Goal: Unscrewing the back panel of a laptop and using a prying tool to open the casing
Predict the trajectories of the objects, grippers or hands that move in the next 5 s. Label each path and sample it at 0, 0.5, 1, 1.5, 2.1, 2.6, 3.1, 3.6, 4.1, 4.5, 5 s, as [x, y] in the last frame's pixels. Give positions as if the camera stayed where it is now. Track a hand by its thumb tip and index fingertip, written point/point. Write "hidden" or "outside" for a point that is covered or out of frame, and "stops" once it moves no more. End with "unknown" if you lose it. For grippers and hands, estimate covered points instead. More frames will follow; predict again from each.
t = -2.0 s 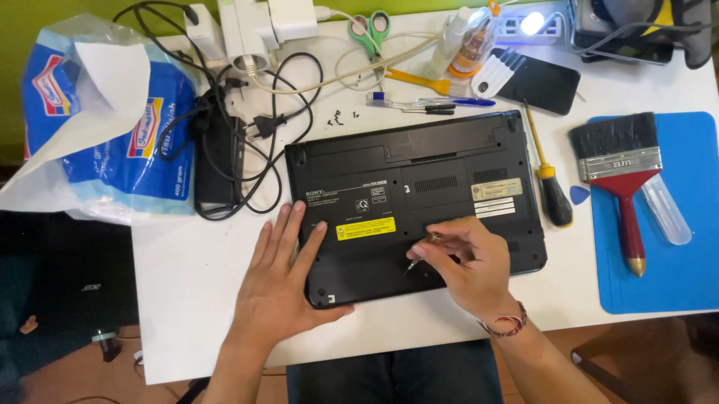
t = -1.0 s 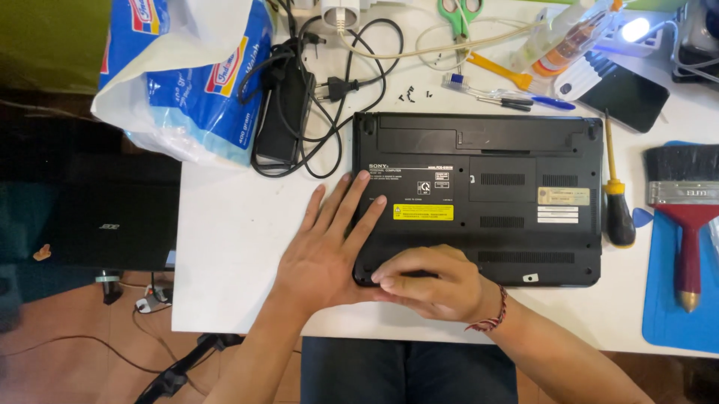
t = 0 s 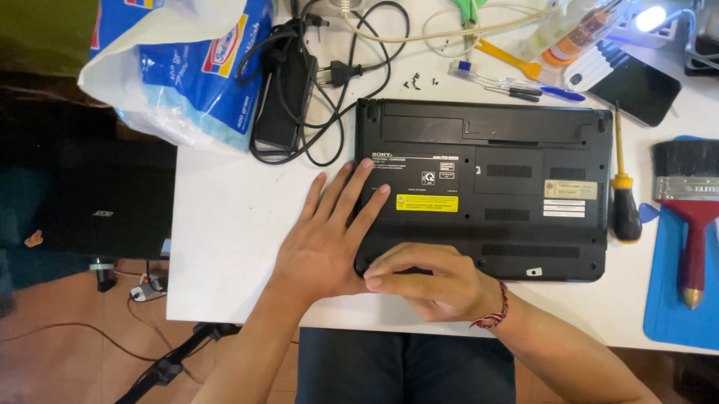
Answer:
right hand: [390, 283]/[371, 281] [383, 291]/[372, 284] [390, 280]/[377, 271] [385, 290]/[375, 281] [385, 276]/[373, 269] [390, 269]/[380, 259] [387, 276]/[377, 270] stops

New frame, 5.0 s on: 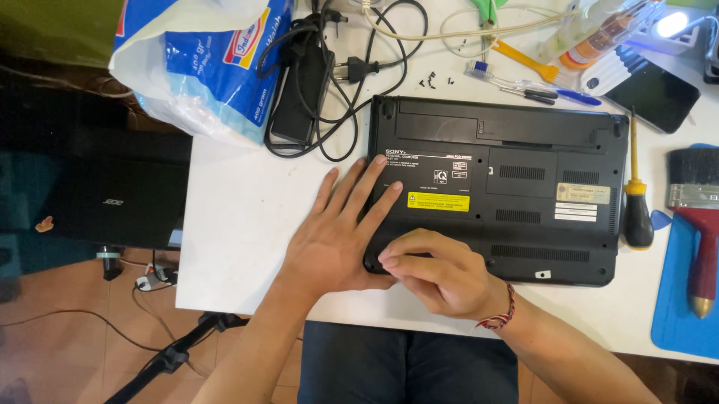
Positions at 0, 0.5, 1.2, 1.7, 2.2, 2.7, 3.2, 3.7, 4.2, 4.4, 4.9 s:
small silver precision screwdriver: hidden [392, 256] [394, 257] [394, 257] [390, 262] [389, 264] [394, 260] [400, 257] [428, 228] stops
left hand: [404, 268]/[399, 185] [407, 271]/[399, 185] [401, 269]/[399, 185] [403, 269]/[399, 184] [401, 269]/[398, 185] [402, 267]/[399, 185] [402, 271]/[397, 186] [405, 269]/[399, 184] [389, 261]/[380, 245] [390, 262]/[385, 257] [393, 262]/[386, 256]
right hand: [399, 270]/[390, 263] [405, 256]/[403, 253] [402, 267]/[388, 259] [405, 257]/[402, 244] [398, 262]/[390, 253] [396, 268]/[389, 260] [399, 280]/[386, 274] [405, 268]/[391, 261] [444, 228]/[450, 207] [444, 226]/[449, 202] [442, 226]/[444, 204]

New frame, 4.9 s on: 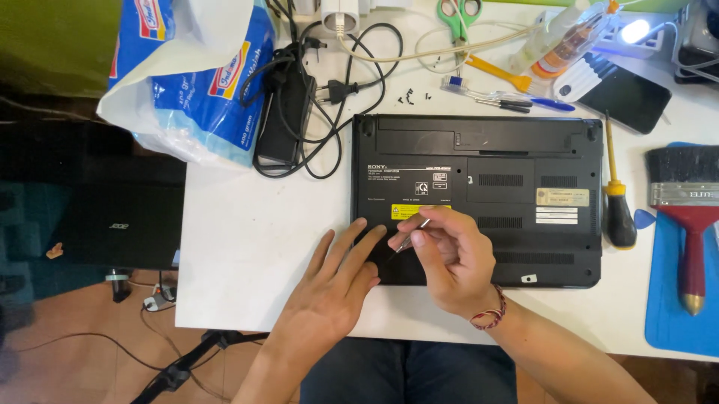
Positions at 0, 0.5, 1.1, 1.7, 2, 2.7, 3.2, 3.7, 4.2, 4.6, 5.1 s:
small silver precision screwdriver: [409, 238] [411, 237] [409, 238] [416, 232] [454, 206] [622, 131] [623, 149] [640, 156] [648, 169] hidden hidden
left hand: [377, 274]/[370, 269] [377, 269]/[370, 268] [366, 274]/[368, 267] [376, 260]/[371, 257] [409, 193]/[396, 197] [588, 146]/[568, 147] [595, 132]/[576, 135] [613, 123]/[602, 130] [592, 113]/[602, 112] [524, 101]/[530, 94] [607, 105]/[603, 101]
right hand: [420, 237]/[420, 216] [422, 238]/[422, 214] [419, 239]/[419, 216] [423, 230]/[425, 207] [451, 207]/[461, 179] [620, 143]/[630, 134] [606, 145]/[618, 126] [612, 131]/[620, 121] [632, 140]/[634, 134] [608, 128]/[616, 123] [610, 109]/[614, 103]

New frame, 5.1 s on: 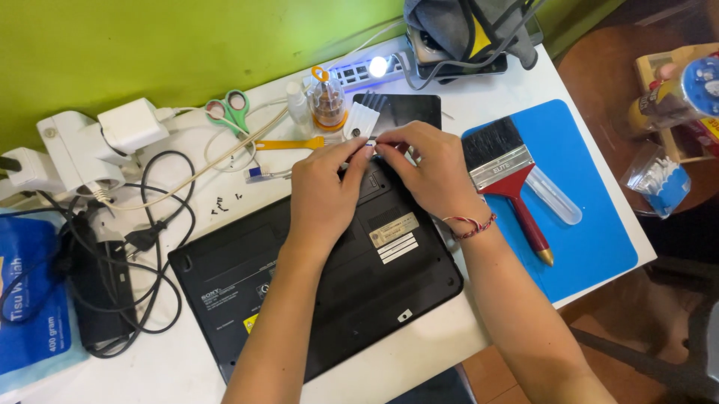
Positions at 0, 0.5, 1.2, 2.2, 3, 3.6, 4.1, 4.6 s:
small silver precision screwdriver: hidden hidden hidden [427, 149] [462, 152] [460, 172] hidden hidden
wide paintbrush with red handle: [507, 182] [507, 182] [507, 182] [507, 182] [507, 182] [507, 182] [507, 177] [491, 165]
left hand: [369, 146]/[370, 140] [371, 153]/[368, 159] [371, 151]/[366, 157] [407, 155]/[401, 157] [421, 171]/[415, 170] [421, 170]/[414, 173] [421, 170]/[417, 170] [424, 159]/[419, 164]
right hand: [381, 143]/[378, 138] [379, 159]/[378, 158] [411, 160]/[389, 148] [437, 158]/[445, 156] [468, 174]/[455, 133] [470, 192]/[462, 184] [493, 198]/[521, 154] [497, 185]/[511, 149]

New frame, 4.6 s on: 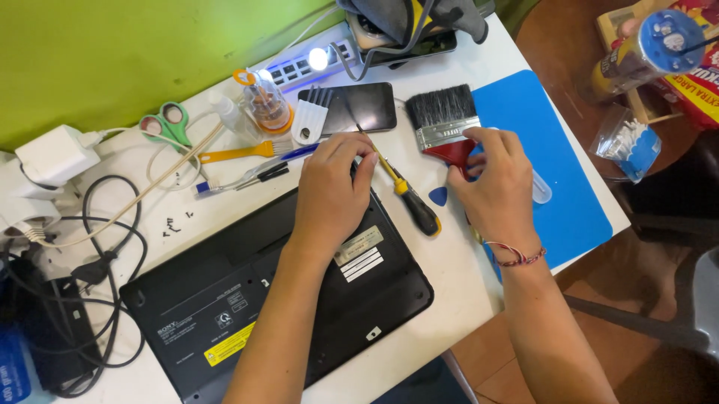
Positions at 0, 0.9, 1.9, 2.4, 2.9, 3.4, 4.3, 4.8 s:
wide paintbrush with red handle: [452, 149] [335, 167] [248, 172] [248, 172] [248, 172] [248, 172] [249, 172] [254, 165]
clear oblong plastic case: [539, 189] [539, 189] [539, 189] [540, 151] [536, 151] [525, 152] [513, 171] [513, 171]
left hand: [375, 153]/[372, 159] [303, 154]/[300, 154] [381, 134]/[377, 135] [477, 150]/[477, 152] [477, 130]/[478, 131] [432, 133]/[431, 130] [153, 229]/[150, 214] [167, 234]/[160, 208]
right hand: [458, 170]/[467, 131] [360, 184]/[361, 161] [431, 130]/[429, 129] [519, 161]/[534, 139] [517, 163]/[534, 144] [514, 162]/[520, 152] [281, 168]/[261, 162] [286, 169]/[283, 167]

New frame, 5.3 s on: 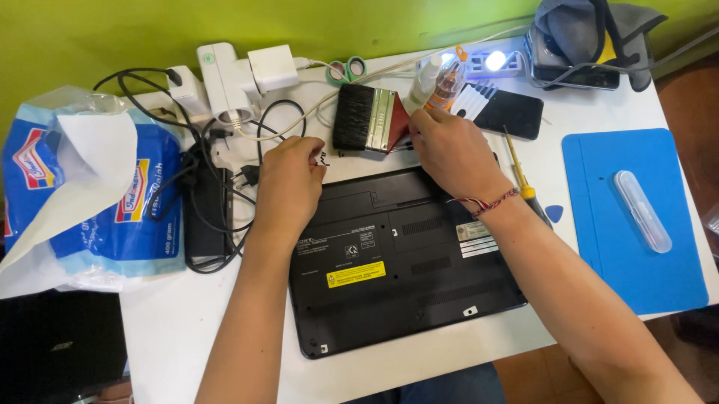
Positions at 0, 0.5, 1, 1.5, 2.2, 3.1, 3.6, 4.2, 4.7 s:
bunch of tiny black screws: [321, 158] [321, 159] [319, 159] hidden hidden hidden hidden hidden [594, 183]
left hand: [318, 168]/[321, 146] [321, 168]/[326, 140] [324, 165]/[331, 144] [309, 162]/[325, 149] [319, 162]/[325, 148] [558, 168]/[554, 150] [601, 172]/[605, 172] [526, 159]/[542, 156] [308, 171]/[310, 154]
right hand: [419, 134]/[419, 132] [355, 167]/[359, 172] [348, 156]/[349, 167] [350, 156]/[350, 162] [359, 155]/[372, 138] [564, 170]/[606, 160] [617, 168]/[627, 167] [564, 152]/[564, 147] [353, 163]/[359, 162]

